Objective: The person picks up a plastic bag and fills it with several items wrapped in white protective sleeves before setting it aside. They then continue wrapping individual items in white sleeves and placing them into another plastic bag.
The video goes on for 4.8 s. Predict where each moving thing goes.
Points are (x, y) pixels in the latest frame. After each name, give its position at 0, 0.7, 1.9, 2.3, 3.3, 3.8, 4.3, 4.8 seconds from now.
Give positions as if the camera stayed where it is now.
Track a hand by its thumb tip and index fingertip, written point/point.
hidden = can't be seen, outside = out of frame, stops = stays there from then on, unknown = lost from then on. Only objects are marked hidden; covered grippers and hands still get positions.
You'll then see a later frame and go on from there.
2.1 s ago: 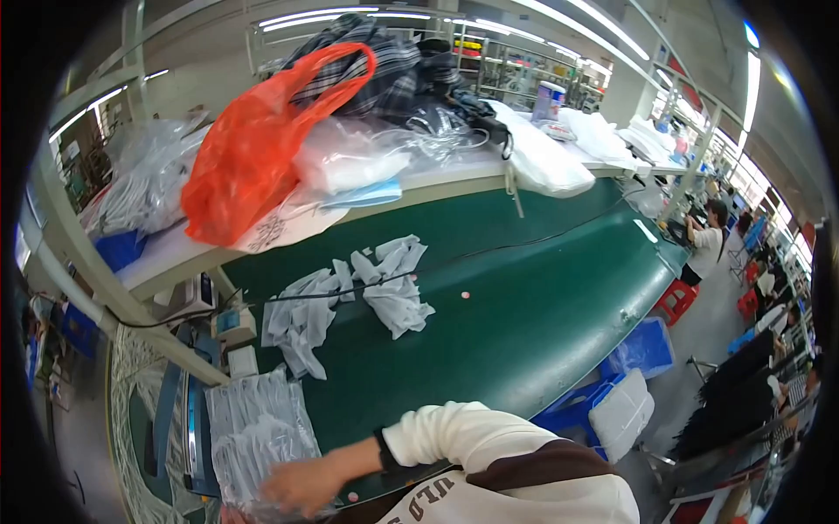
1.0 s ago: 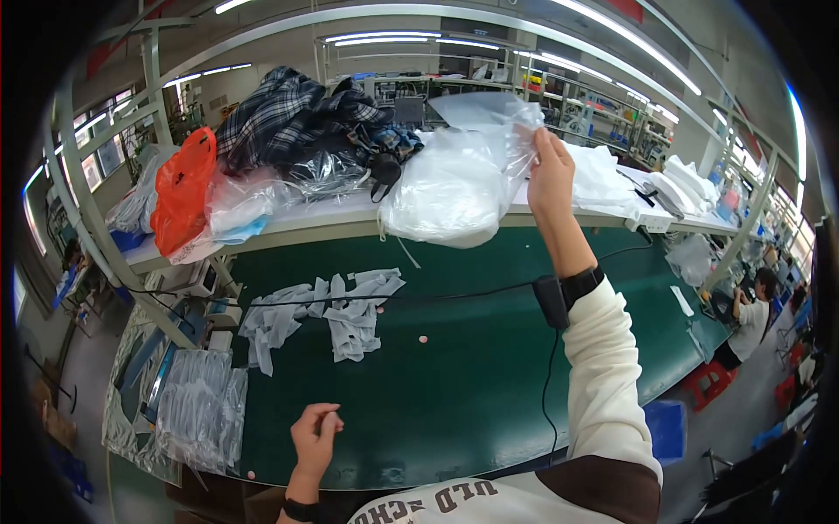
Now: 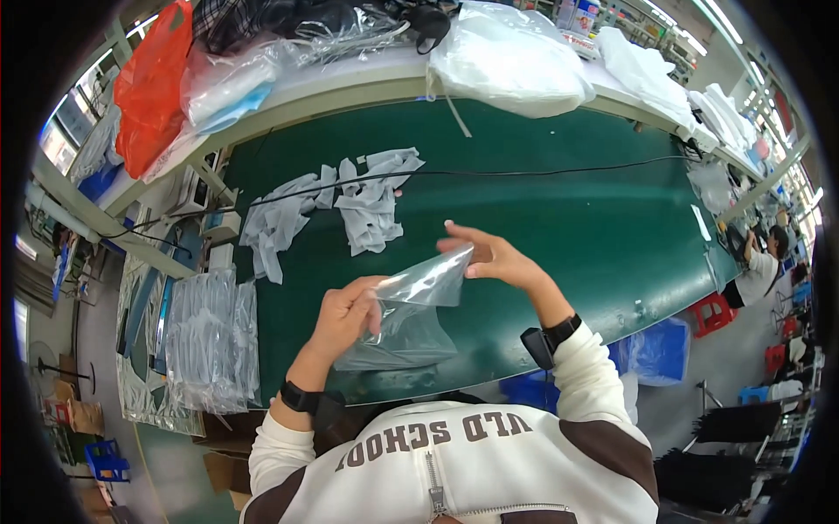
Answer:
clear plastic bag: (406, 314) (395, 334) (522, 300) (531, 301) (550, 287) stops
white-sleeved item: hidden hidden hidden hidden (398, 267) (430, 265) (419, 321) (418, 363)
left hand: (375, 289)/(391, 283) (429, 296)/(429, 301) (397, 230)/(387, 204) (384, 260)/(385, 232) (391, 375)/(389, 359) (413, 364)/(407, 345) (426, 340)/(420, 332) (411, 373)/(405, 360)
right hand: (465, 268)/(454, 243) (430, 282)/(438, 304) (523, 326)/(532, 296) (577, 301)/(568, 301) (400, 315)/(383, 299) (436, 259)/(435, 258) (453, 278)/(449, 283) (395, 280)/(380, 273)

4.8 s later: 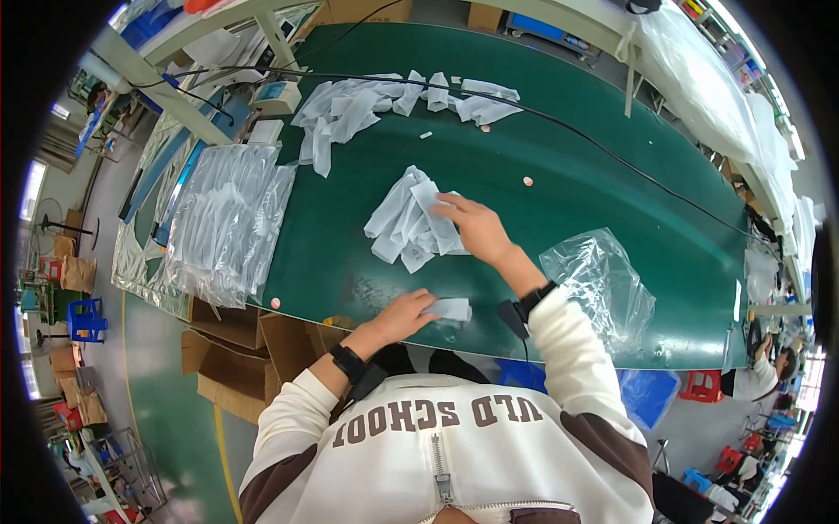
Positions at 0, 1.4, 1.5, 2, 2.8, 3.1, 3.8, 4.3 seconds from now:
white-sleeved item: (446, 309) (446, 324) (449, 319) (449, 327) (452, 328) (456, 329) stops
white-sleeved item: (434, 214) (451, 306) (453, 303) (453, 315) hidden hidden hidden hidden
white-sleeved item: hidden (456, 242) (456, 242) (454, 239) (445, 298) (452, 302) hidden hidden
white-sleeved item: hidden (437, 216) (437, 216) (437, 216) (437, 216) (437, 216) (448, 283) (456, 286)
right hand: (460, 215)/(448, 203) (477, 301)/(475, 298) (470, 276)/(471, 270) (475, 237)/(480, 232) (473, 307)/(468, 306) (457, 253)/(466, 257) (479, 291)/(476, 285) (488, 286)/(490, 282)

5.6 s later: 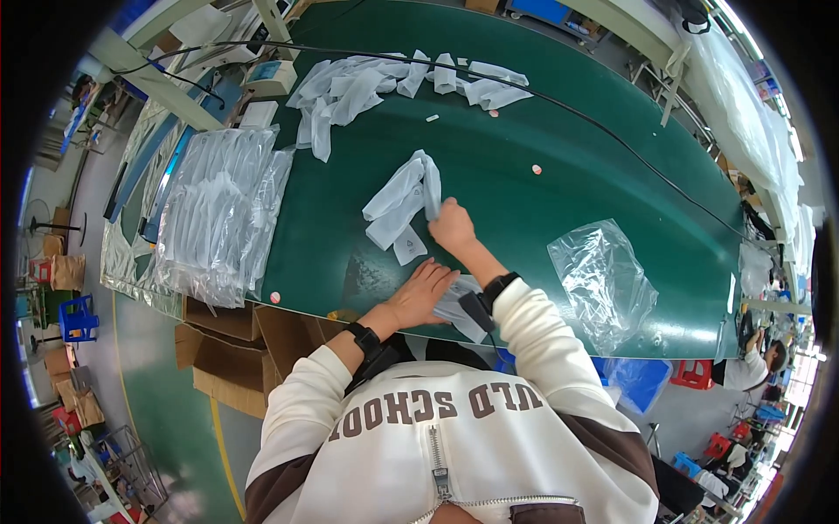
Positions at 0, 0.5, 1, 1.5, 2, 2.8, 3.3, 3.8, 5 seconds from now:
clear plastic bag: (602, 280) (602, 280) (602, 280) (602, 280) (583, 267) (584, 256) (578, 257) (589, 267) (605, 271)
white-sleeved item: (431, 187) (463, 259) hidden hidden hidden hidden hidden hidden hidden
bundle of white-sleeved items: (461, 308) (465, 301) (458, 290) (486, 296) (646, 373) (595, 278) (603, 237) (612, 244) (612, 244)
white-sleeved item: (408, 244) (408, 244) (408, 244) (408, 244) (408, 244) (408, 244) (408, 244) hidden (395, 271)
left hand: (445, 321)/(455, 277) (445, 312)/(459, 269) (441, 313)/(460, 275) (465, 301)/(486, 276) (595, 343)/(600, 334) (585, 317)/(616, 314) (579, 336)/(612, 331) (430, 231)/(423, 209) (378, 273)/(383, 252)
right hand: (430, 216)/(444, 212) (489, 271)/(487, 264) (445, 317)/(464, 265) (470, 315)/(488, 273) (621, 384)/(643, 368) (580, 284)/(576, 272) (582, 240)/(612, 234) (594, 306)/(603, 292) (490, 225)/(487, 221)

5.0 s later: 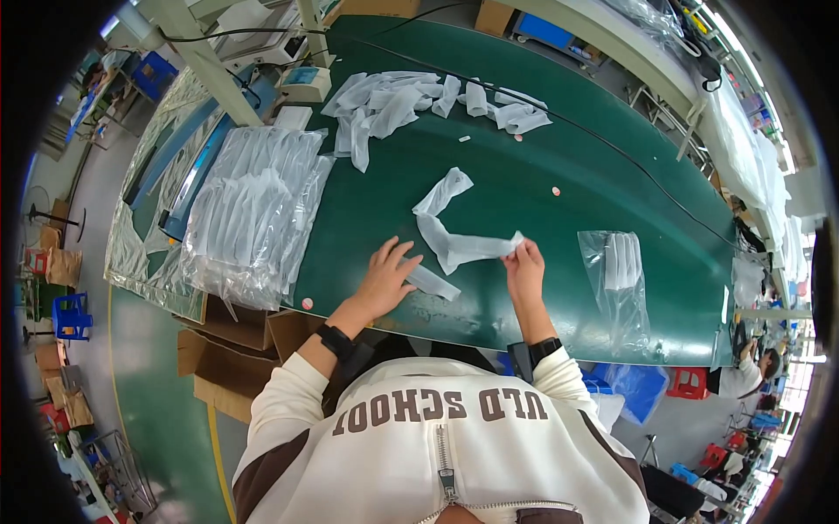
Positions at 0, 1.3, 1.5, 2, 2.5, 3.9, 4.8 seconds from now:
white-sleeved item: (431, 282) (475, 308) (476, 310) (478, 315) (467, 311) hidden hidden
white-sleeved item: (480, 248) (475, 291) (475, 293) (476, 299) (464, 295) hidden hidden
white-sleeved item: (443, 191) (443, 191) (443, 191) (443, 191) (443, 191) (455, 258) hidden
left hand: (413, 283)/(420, 263) (456, 316)/(456, 303) (457, 314)/(455, 301) (453, 318)/(459, 302) (441, 314)/(450, 295) (441, 300)/(448, 274) (448, 312)/(455, 282)
right hand: (516, 241)/(513, 237) (495, 307)/(497, 299) (497, 308)/(499, 304) (440, 244)/(421, 237) (464, 260)/(464, 251) (470, 268)/(469, 257) (469, 125)/(481, 129)

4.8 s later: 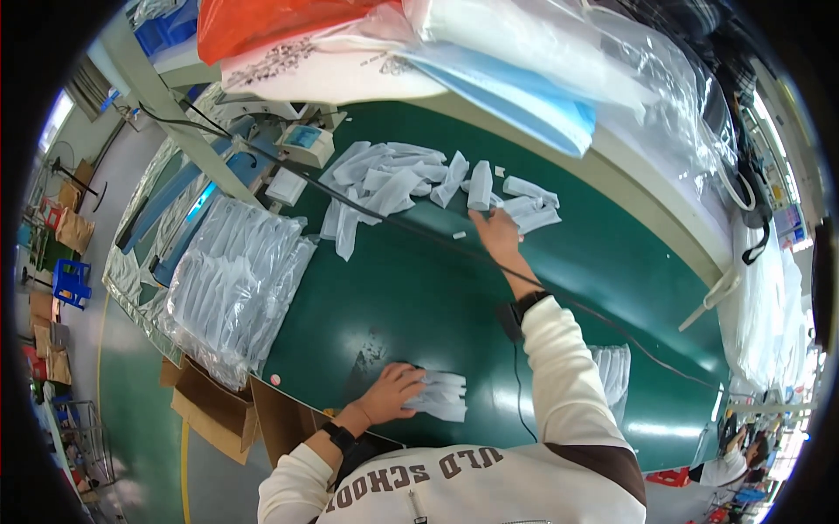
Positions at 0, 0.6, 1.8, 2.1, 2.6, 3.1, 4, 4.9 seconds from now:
clear plastic bag: (611, 380) (611, 380) (611, 380) (611, 380) (600, 396) (581, 391) (581, 402) (583, 404)
bundle of white-sleeved items: (612, 371) (612, 371) (612, 371) (612, 371) (612, 371) (597, 384) stops
white-sleeved item: (480, 186) (442, 310) hidden hidden hidden hidden hidden hidden
bundle of white-sleeved items: (439, 394) (441, 404) (443, 403) (546, 477) (593, 466) (574, 390) (570, 385) hidden
left hand: (413, 411)/(423, 387) (418, 411)/(436, 379) (424, 405)/(447, 383) (507, 441)/(524, 420) (576, 447)/(578, 442) (567, 450)/(569, 449) (551, 459)/(552, 454) (390, 202)/(364, 178)
right hand: (471, 219)/(484, 223) (469, 325)/(469, 321) (431, 417)/(452, 378) (520, 490)/(540, 459) (569, 470)/(584, 446) (552, 402)/(552, 385) (558, 401)/(582, 385) (455, 230)/(467, 203)

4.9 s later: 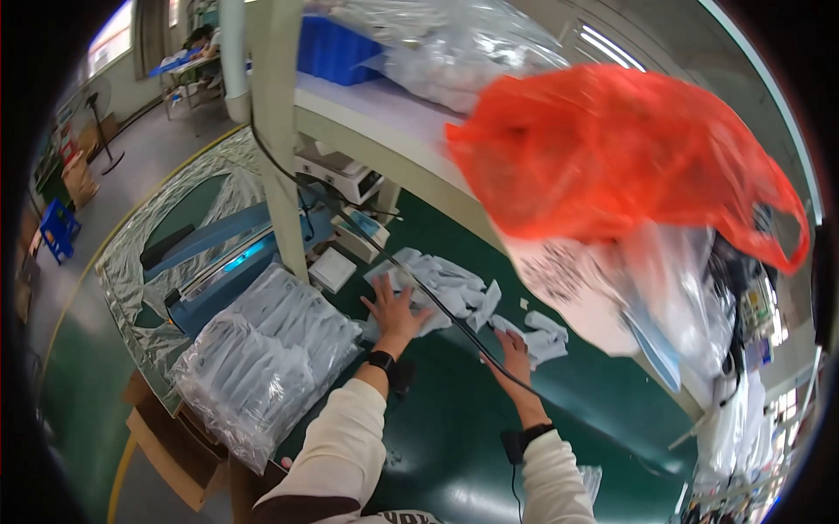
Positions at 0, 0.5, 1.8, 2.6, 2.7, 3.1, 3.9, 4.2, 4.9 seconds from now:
white-sleeved item: hidden hidden (442, 477) (463, 509) (457, 517) outside outside outside outside
white-sleeved item: hidden hidden (495, 480) (495, 480) (488, 481) (471, 489) (469, 519) (458, 523) outside
white-sleeved item: hidden hidden hidden hidden hidden (469, 467) (469, 467) (469, 467) (478, 503)
left hand: (428, 315)/(408, 285) (424, 312)/(411, 286) (402, 478)/(404, 467) outside/(444, 515) outside/(440, 520) outside (435, 522)/(452, 517) (429, 523)/(451, 514) outside/(450, 521)
right hand: (486, 355)/(501, 332) (442, 295)/(451, 275) (434, 511)/(434, 501) (479, 492)/(479, 486) (487, 468)/(490, 461) (482, 491)/(489, 488) outside/(486, 519) (465, 498)/(474, 487) (497, 515)/(506, 505)

